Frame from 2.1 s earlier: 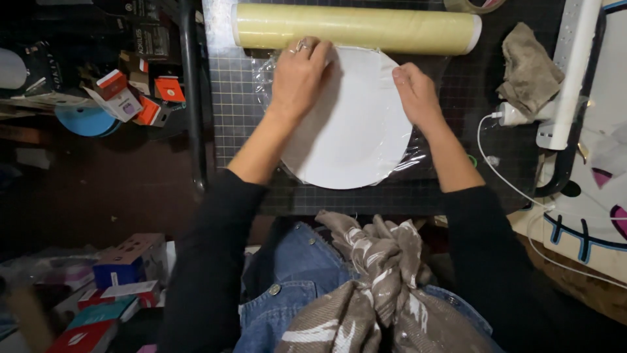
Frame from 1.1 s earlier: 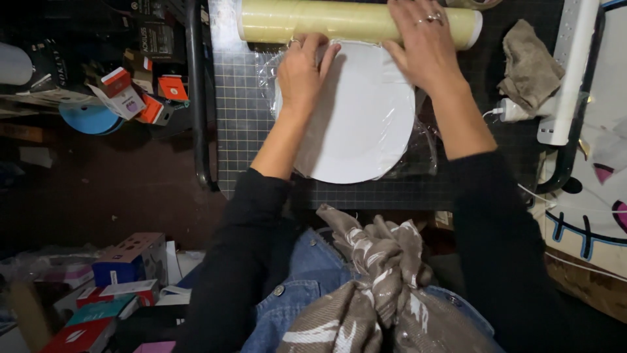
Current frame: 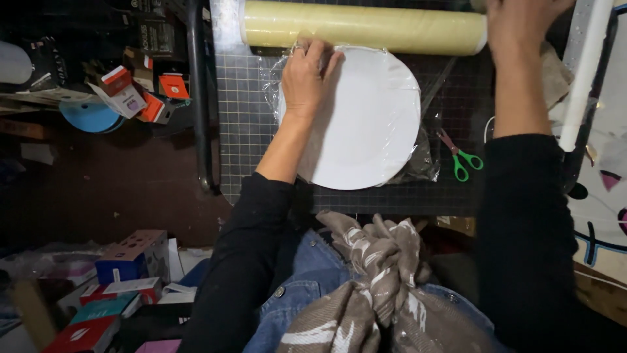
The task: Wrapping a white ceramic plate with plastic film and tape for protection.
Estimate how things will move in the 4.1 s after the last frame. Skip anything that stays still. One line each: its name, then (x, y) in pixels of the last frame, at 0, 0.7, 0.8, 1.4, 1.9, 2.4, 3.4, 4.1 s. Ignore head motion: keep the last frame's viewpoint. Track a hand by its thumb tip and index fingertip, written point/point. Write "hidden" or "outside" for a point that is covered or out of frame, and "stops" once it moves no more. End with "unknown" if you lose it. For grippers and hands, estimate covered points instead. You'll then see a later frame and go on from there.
yellowish roll of plastic film: (362, 28) (365, 27) (366, 26) (366, 25) (365, 24) (369, 19) (364, 17) (370, 12)
roll of clear packing tape: (482, 5) (540, 18) stops
left hand: (339, 52)/(329, 51) (340, 52)/(328, 48) (340, 51)/(329, 48) (339, 51)/(332, 50) (338, 61)/(331, 60) (336, 64)/(330, 59) (365, 55)/(365, 43) (341, 14)/outside
right hand: (500, 4)/outside (416, 54)/(408, 0) (414, 54)/(408, 3) (407, 54)/(406, 1) (412, 55)/(420, 4) (419, 36)/(454, 7) (417, 32)/(448, 7) (427, 27)/outside

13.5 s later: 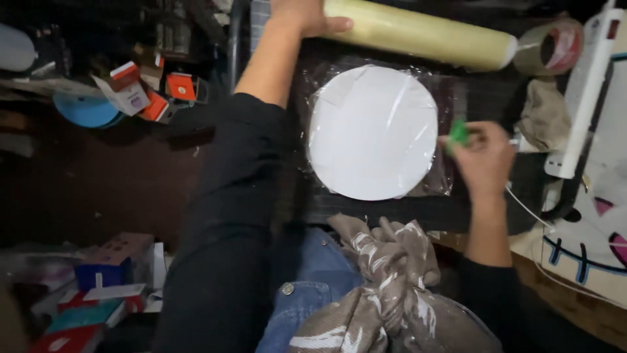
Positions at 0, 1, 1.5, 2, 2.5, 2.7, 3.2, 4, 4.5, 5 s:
yellowish roll of plastic film: (400, 31) (486, 94) (534, 129) (506, 143) (498, 157) (507, 172) stops
green-handled scissors: (456, 137) (521, 146) (556, 183) (567, 167) (542, 129) (547, 151) stops
sheet of clear plastic film: (378, 130) (378, 130) (378, 130) (378, 130) (378, 130) (378, 130) (378, 130) (377, 143) stops
right hand: (444, 144)/(462, 131) (488, 149)/(509, 133) (504, 194)/(531, 175) (511, 184)/(536, 166) (531, 126)/(542, 116) (478, 156)/(492, 143) (364, 154)/(373, 118) (315, 143)/(328, 95) (316, 142)/(330, 95) (337, 145)/(342, 118)

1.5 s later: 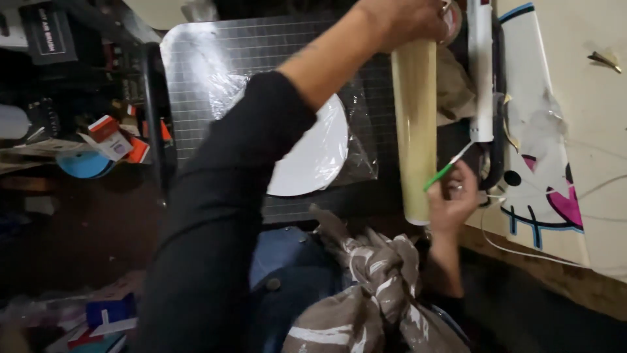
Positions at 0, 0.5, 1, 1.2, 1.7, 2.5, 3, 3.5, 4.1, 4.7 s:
yellowish roll of plastic film: (416, 120) (417, 134) (405, 149) (391, 165) stops
green-handled scissors: (447, 168) (453, 152) (438, 116) (424, 139) stops
sheet of clear plastic film: (315, 142) (315, 142) (315, 142) (315, 142) (315, 142) (293, 152) (284, 154) (299, 150) (294, 149) (293, 146)
left hand: (413, 26)/(434, 36) (409, 58)/(423, 50) (378, 114)/(398, 80) (350, 136)/(353, 97) (199, 114)/(188, 106) (223, 91)/(216, 90) (228, 89)/(229, 89) (268, 117)/(263, 115) (273, 145)/(273, 138) (269, 138)/(254, 102)
right hand: (433, 183)/(454, 161) (438, 172)/(457, 151) (451, 113)/(459, 101) (399, 150)/(408, 136) (293, 164)/(295, 128) (248, 160)/(253, 113) (249, 159)/(256, 112) (272, 158)/(274, 132) (266, 113)/(254, 93) (279, 135)/(271, 119)

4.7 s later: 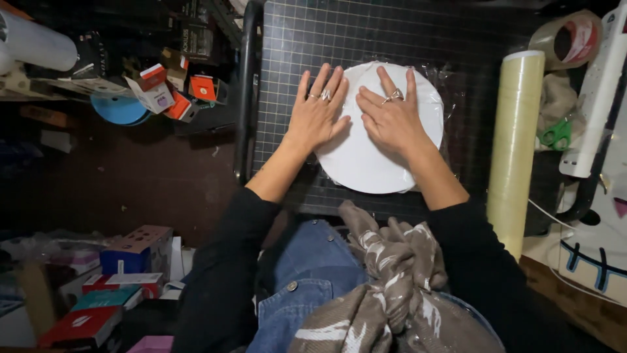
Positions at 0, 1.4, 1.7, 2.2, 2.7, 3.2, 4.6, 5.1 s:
left hand: (351, 115)/(344, 76) (316, 109)/(313, 108) (316, 113)/(309, 106) (311, 113)/(310, 114) (310, 113)/(307, 114) (317, 129)/(312, 138) (303, 168)/(295, 171) (294, 151)/(285, 149)
right hand: (363, 114)/(357, 97) (356, 124)/(345, 100) (357, 124)/(345, 101) stops

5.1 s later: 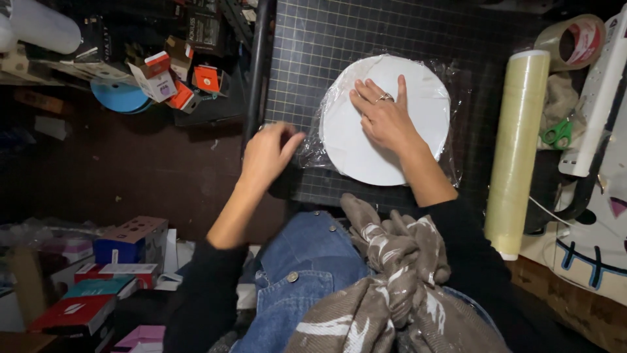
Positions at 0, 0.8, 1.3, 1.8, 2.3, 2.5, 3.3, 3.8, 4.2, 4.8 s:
left hand: (302, 137)/(293, 136) (320, 99)/(316, 101) (340, 99)/(337, 105) (351, 123)/(338, 119) (336, 104)/(334, 82) (346, 108)/(338, 86) (337, 85)/(336, 82) (319, 73)/(317, 73) (339, 66)/(331, 68) (324, 56)/(314, 58)
right hand: (367, 118)/(351, 94) (366, 116)/(350, 93) (364, 118)/(350, 95) (363, 117)/(349, 93) (365, 117)/(350, 93) (366, 117)/(350, 93) (378, 106)/(368, 82) (378, 96)/(377, 67) (390, 79)/(408, 49) (429, 91)/(453, 70)

